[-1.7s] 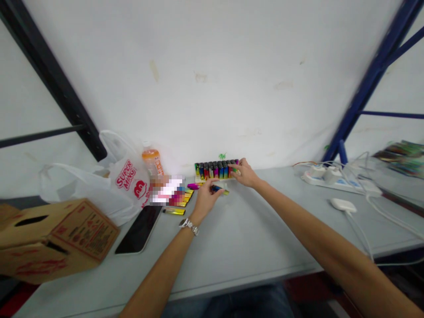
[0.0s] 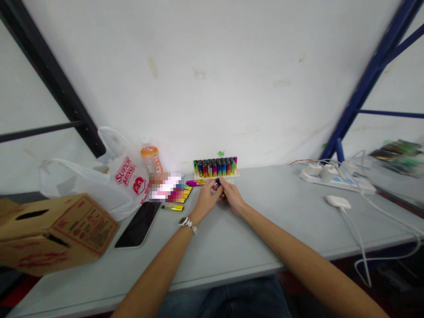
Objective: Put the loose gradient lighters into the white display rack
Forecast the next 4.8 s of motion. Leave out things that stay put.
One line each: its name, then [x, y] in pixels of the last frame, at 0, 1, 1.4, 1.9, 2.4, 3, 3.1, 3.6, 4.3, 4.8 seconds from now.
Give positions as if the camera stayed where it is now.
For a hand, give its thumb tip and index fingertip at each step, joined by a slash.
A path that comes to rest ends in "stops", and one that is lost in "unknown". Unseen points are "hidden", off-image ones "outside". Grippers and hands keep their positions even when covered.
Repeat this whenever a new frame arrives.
blue-yellow gradient lighter: [218, 184] [234, 166] stops
magenta-yellow gradient lighter: [195, 183] [195, 183] [195, 183] [195, 183] [195, 183] [180, 188] [184, 189] [203, 186] [227, 182] [224, 176]
blue-green gradient lighter: hidden hidden hidden hidden hidden hidden hidden [201, 194] [225, 188] [225, 188]
yellow-gold gradient lighter: [173, 208] [173, 208] [173, 208] [173, 208] [173, 208] [167, 211] [170, 211] [194, 205] [223, 199] [209, 201]
left hand: [224, 185]/[223, 189] [225, 193]/[224, 196] [225, 193]/[224, 196] [225, 193]/[224, 196] [193, 187]/[192, 182] [191, 194]/[192, 187] [196, 195]/[196, 189] [204, 198]/[198, 191] [221, 185]/[221, 183] [210, 179]/[215, 181]
right hand: [221, 177]/[218, 190] [233, 166]/[233, 165] [233, 164]/[233, 165] [234, 165]/[233, 165] [214, 184]/[211, 177] [192, 193]/[188, 187] [197, 196]/[193, 188] [206, 198]/[202, 189] [236, 190]/[236, 187] [218, 179]/[223, 181]

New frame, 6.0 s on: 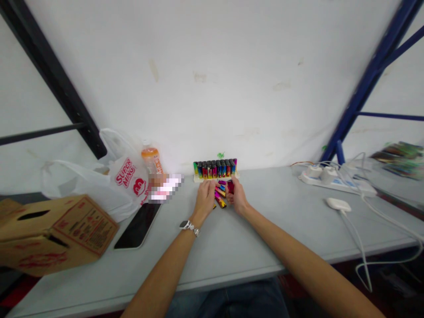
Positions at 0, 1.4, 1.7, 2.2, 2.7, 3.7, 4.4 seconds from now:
magenta-yellow gradient lighter: [231, 187] [197, 172] stops
left hand: [213, 181]/[220, 187] [197, 172]/[197, 169] [201, 171]/[202, 168] [201, 171]/[202, 168] [202, 171]/[202, 169] [205, 185]/[207, 181] [208, 184]/[211, 187]
right hand: [230, 176]/[229, 190] [220, 182]/[217, 180] [224, 181]/[221, 180] [230, 182]/[228, 183] [227, 186]/[224, 184] [217, 190]/[222, 191] [219, 184]/[220, 186]

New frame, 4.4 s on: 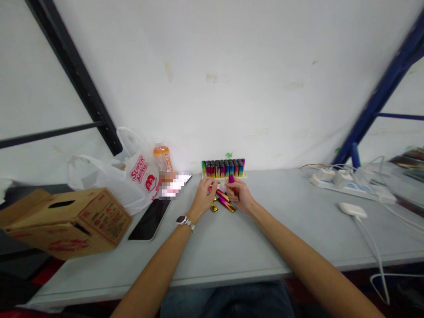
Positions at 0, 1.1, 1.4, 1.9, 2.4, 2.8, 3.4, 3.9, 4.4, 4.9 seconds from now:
purple-gold gradient lighter: [231, 180] [224, 191] [212, 179] [203, 168] stops
blue-green gradient lighter: [231, 189] [231, 189] [231, 189] [231, 189] [231, 189] [231, 193] [234, 186] [236, 187] [231, 192] [197, 167]
left hand: [217, 183]/[220, 185] [225, 185]/[224, 182] [210, 175]/[209, 173] [203, 166]/[206, 164] [203, 166]/[207, 165] [200, 172]/[207, 162] [214, 185]/[219, 185] [218, 188]/[224, 188] [236, 197]/[237, 190] [198, 165]/[198, 162]
right hand: [228, 183]/[229, 185] [224, 179]/[223, 189] [221, 182]/[223, 183] [224, 186]/[224, 188] [227, 186]/[227, 188] [230, 195]/[233, 194] [225, 185]/[231, 194] [229, 184]/[233, 195] [230, 180]/[225, 197] [229, 180]/[228, 191]

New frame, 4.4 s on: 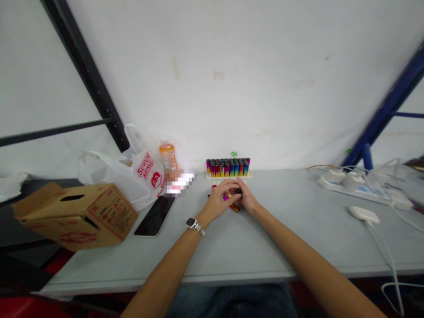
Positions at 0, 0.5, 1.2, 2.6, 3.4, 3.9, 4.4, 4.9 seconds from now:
blue-green gradient lighter: [237, 191] [202, 165] [209, 168] [209, 166] [209, 166] [209, 166] [209, 166] hidden
red-gold gradient lighter: [228, 194] [228, 194] [228, 194] hidden [239, 182] [233, 189] [204, 167] [208, 169]
left hand: [241, 196]/[242, 190] [203, 163]/[203, 160] [207, 169]/[211, 162] [226, 186]/[229, 187] [229, 187]/[230, 188] [232, 185]/[232, 183] [206, 162]/[206, 162] [209, 166]/[211, 164]
right hand: [235, 179]/[230, 196] [234, 179]/[232, 190] [229, 187]/[232, 194] unknown

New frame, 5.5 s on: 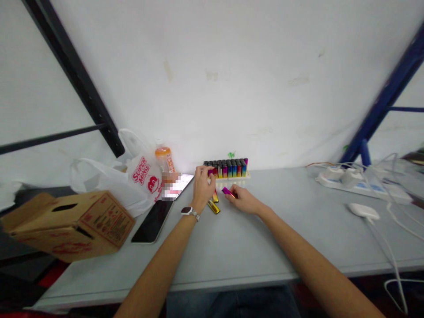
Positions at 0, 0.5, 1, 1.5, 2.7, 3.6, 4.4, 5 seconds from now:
magenta-gold gradient lighter: [228, 193] [239, 187] [240, 184] [241, 185] [260, 162] [250, 163] stops
red-yellow gradient lighter: [215, 196] [215, 196] [215, 196] [215, 196] [215, 196] [236, 192] [234, 191] [244, 182]
left hand: [211, 175]/[214, 168] [221, 196]/[231, 193] [221, 189]/[229, 187] [223, 189]/[231, 190] [247, 192]/[247, 194] [242, 194]/[236, 189] [228, 190]/[231, 188] [234, 189]/[235, 191]
right hand: [225, 197]/[231, 197] [234, 181]/[234, 183] [237, 177]/[238, 187] [237, 178]/[238, 190] [253, 160]/[253, 160] [248, 161]/[245, 161] [234, 195]/[238, 195] [240, 178]/[245, 190]

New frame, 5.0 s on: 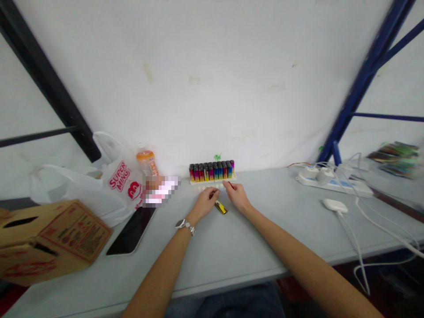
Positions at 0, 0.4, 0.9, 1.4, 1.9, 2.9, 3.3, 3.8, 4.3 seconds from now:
red-yellow gradient lighter: [227, 185] [226, 187] [232, 184] [234, 179] [235, 169] stops
yellow-gold gradient lighter: [221, 208] [221, 208] [221, 208] [221, 208] [220, 207] [219, 199] [220, 191] [223, 188] [223, 189]
left hand: [219, 192]/[220, 193] [220, 193]/[221, 195] [221, 194]/[221, 196] [221, 195]/[222, 198] [227, 217]/[224, 202] [223, 207]/[219, 185] [222, 201]/[220, 177] [209, 194]/[211, 181] [215, 200]/[218, 195]
right hand: [224, 181]/[229, 192] [222, 183]/[228, 195] [231, 174]/[226, 185] [230, 181]/[232, 179] [236, 168]/[233, 165] [232, 175]/[233, 171] [213, 187]/[214, 191] [219, 188]/[222, 199] [220, 185]/[223, 196]

